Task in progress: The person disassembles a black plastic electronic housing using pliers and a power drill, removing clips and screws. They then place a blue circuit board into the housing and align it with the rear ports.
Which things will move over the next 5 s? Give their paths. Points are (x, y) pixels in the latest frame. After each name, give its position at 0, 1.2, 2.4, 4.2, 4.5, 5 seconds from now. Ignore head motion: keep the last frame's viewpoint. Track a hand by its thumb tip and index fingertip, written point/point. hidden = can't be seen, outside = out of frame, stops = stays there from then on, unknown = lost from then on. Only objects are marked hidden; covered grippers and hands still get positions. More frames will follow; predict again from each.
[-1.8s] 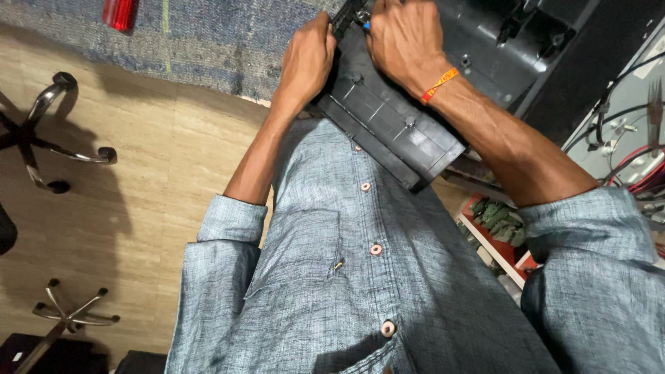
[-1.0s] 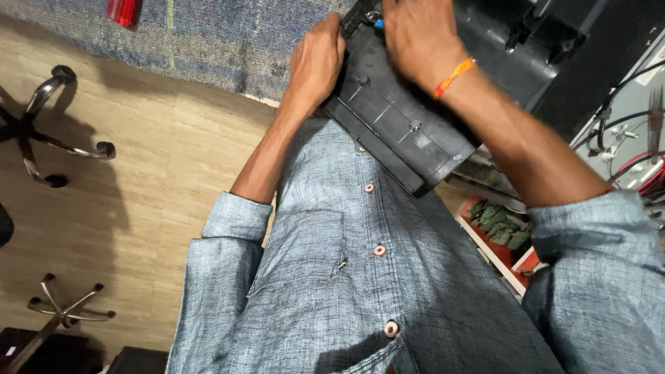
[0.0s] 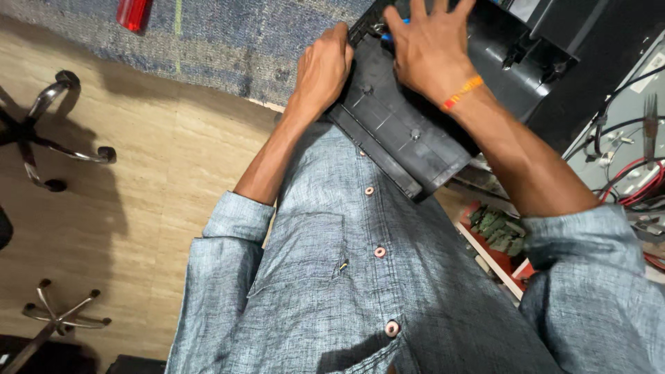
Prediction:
black plastic housing: (439, 85) (437, 86) (434, 82) (435, 83) (437, 76) (421, 81)
blue-handled cutting pliers: (393, 32) (386, 26) (396, 30) hidden (382, 20) (389, 25)
left hand: (344, 45)/(340, 41) (357, 46)/(341, 36) (353, 41)/(334, 39) (358, 45)/(339, 33) (358, 44)/(337, 34) (356, 52)/(333, 43)
right hand: (402, 54)/(395, 22) (393, 13)/(397, 15) (397, 52)/(408, 18) unknown

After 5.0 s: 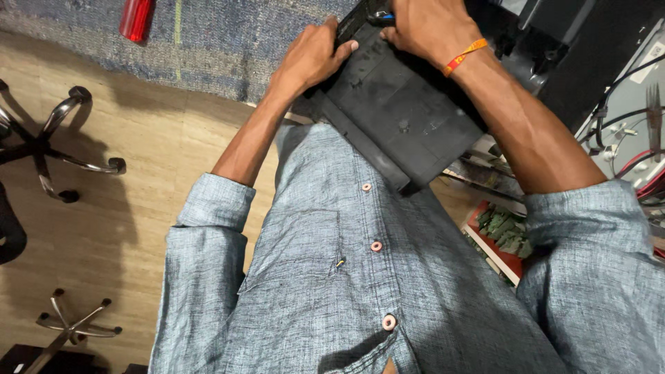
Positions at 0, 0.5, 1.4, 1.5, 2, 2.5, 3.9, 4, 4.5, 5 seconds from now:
blue-handled cutting pliers: (388, 17) (385, 22) (383, 26) (385, 23) (381, 25) (380, 27) hidden hidden (394, 28) (420, 1)
left hand: (355, 43)/(331, 35) (354, 34)/(333, 26) (349, 11)/(342, 25) (349, 12)/(340, 29) (350, 11)/(339, 28) (350, 12)/(340, 26) (354, 15)/(348, 17) (354, 15)/(348, 18) (351, 13)/(344, 21) (349, 13)/(340, 19)
right hand: (384, 35)/(400, 12) (390, 36)/(402, 21) (386, 43)/(394, 26) (389, 43)/(393, 25) (383, 45)/(390, 17) (382, 47)/(388, 19) (376, 33)/(395, 27) (375, 32)/(393, 28) (397, 46)/(399, 19) (422, 18)/outside

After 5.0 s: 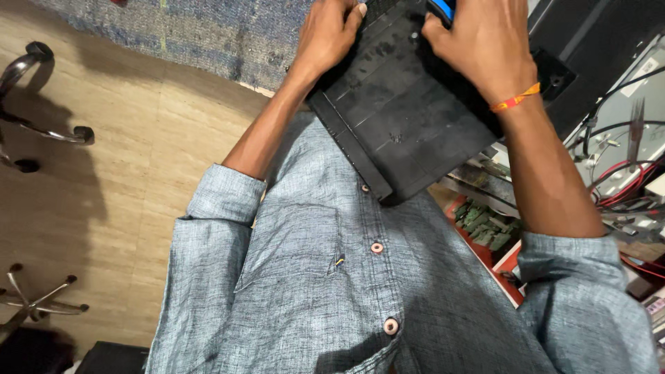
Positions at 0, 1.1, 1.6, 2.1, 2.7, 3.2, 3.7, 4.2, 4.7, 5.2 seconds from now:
blue-handled cutting pliers: (441, 7) (405, 22) (403, 22) (406, 20) (389, 32) (386, 34) (382, 33) (395, 34) (404, 29) (404, 26)
left hand: (361, 9)/(350, 15) (353, 34)/(345, 11) (356, 20)/(333, 36) (348, 34)/(342, 28) (348, 36)/(342, 36) (351, 36)/(345, 38) (351, 38)/(343, 37) (350, 35)/(341, 35) (353, 35)/(342, 36) (370, 44)/(341, 39)
right hand: (440, 25)/(454, 7) (407, 35)/(418, 22) (407, 36)/(415, 21) (406, 37)/(421, 23) (392, 49)/(396, 29) (391, 48)/(398, 28) (383, 48)/(400, 33) (402, 33)/(402, 24) (404, 45)/(406, 19) (406, 43)/(408, 17)

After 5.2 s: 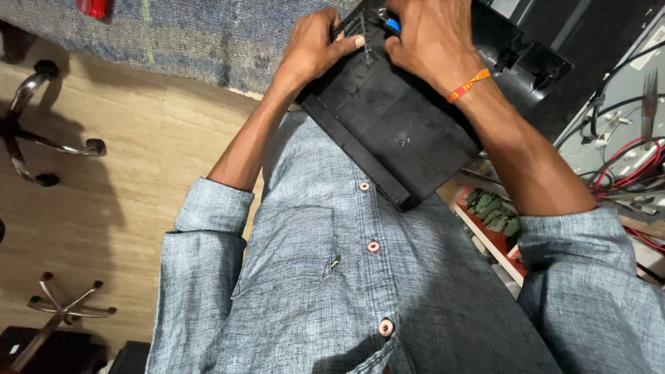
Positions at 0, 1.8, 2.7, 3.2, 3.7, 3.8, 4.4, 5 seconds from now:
black plastic housing: (426, 85) (427, 79) (424, 91) (423, 92) (429, 93) (430, 91) (442, 78) (444, 66)
blue-handled cutting pliers: (393, 23) hidden (406, 35) (414, 26) (444, 35) stops
small black plastic grille strip: (366, 39) hidden (362, 49) (381, 47) (380, 44) (380, 44) (378, 40) (382, 27)
left hand: (361, 43)/(332, 39) (364, 32)/(361, 17) (354, 45)/(360, 17) (352, 46)/(359, 21) (363, 54)/(370, 20) (365, 53)/(370, 19) (383, 35)/(385, 7) (386, 27)/(382, 3)

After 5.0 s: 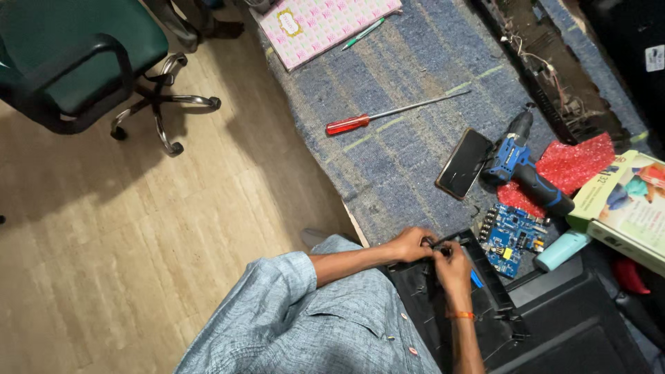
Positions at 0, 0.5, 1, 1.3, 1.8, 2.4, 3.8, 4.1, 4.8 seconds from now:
black plastic housing: (455, 303) (454, 262) (432, 203) (431, 162) (472, 145) (431, 125) (460, 241) (450, 220) (448, 221)
blue-handled cutting pliers: (472, 275) (472, 275) (472, 275) (472, 275) (470, 171) (440, 170) (434, 160) stops
small black plastic grille strip: (441, 249) (475, 276) (543, 284) (490, 247) (485, 233) (478, 215) stops
left hand: (433, 253)/(437, 241) (420, 228)/(429, 212) (375, 181)/(377, 170) (375, 148)/(372, 136) (451, 140)/(458, 135) (409, 115)/(401, 112) (447, 265)/(454, 220) (432, 309)/(433, 278) (454, 232)/(461, 220)
right hand: (436, 251)/(443, 245) (478, 263)/(480, 257) (540, 273)/(547, 267) (494, 240)/(498, 231) (458, 199)/(463, 190) (428, 185)/(437, 174) (509, 276)/(510, 261) (494, 249)/(499, 238) (499, 249)/(500, 237)

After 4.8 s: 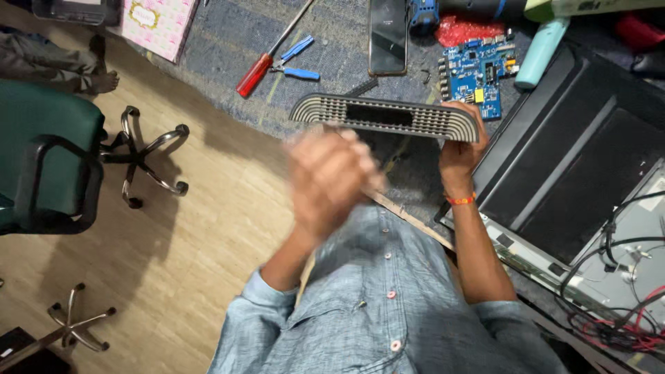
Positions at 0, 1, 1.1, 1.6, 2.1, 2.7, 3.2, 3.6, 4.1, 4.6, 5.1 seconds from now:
black plastic housing: (384, 121) (424, 142) (423, 143) (425, 137) (415, 121) (419, 126) (375, 167) (295, 190) (286, 154) (375, 139) (387, 146)
blue-handled cutting pliers: (292, 62) (292, 62) (292, 62) (292, 62) (292, 62) (292, 62) (292, 62) (308, 63) (404, 18) (405, 185) (333, 197)
left hand: (353, 155)/(342, 143) (379, 132)/(383, 121) (379, 138)/(385, 122) (396, 133)/(379, 121) (357, 121)/(355, 97) (384, 120)/(382, 102) (336, 178)/(328, 154) (256, 202)/(251, 192) (244, 174)/(220, 170) (330, 161)/(326, 132) (330, 159)/(329, 134)
right hand: (452, 119)/(446, 105) (479, 138)/(478, 127) (480, 139)/(478, 127) (482, 139)/(481, 125) (484, 130)/(478, 124) (484, 130)/(483, 120) (436, 154)/(431, 142) (320, 85)/(320, 45) (407, 14)/outside (433, 165)/(451, 123) (388, 190)/(400, 146)

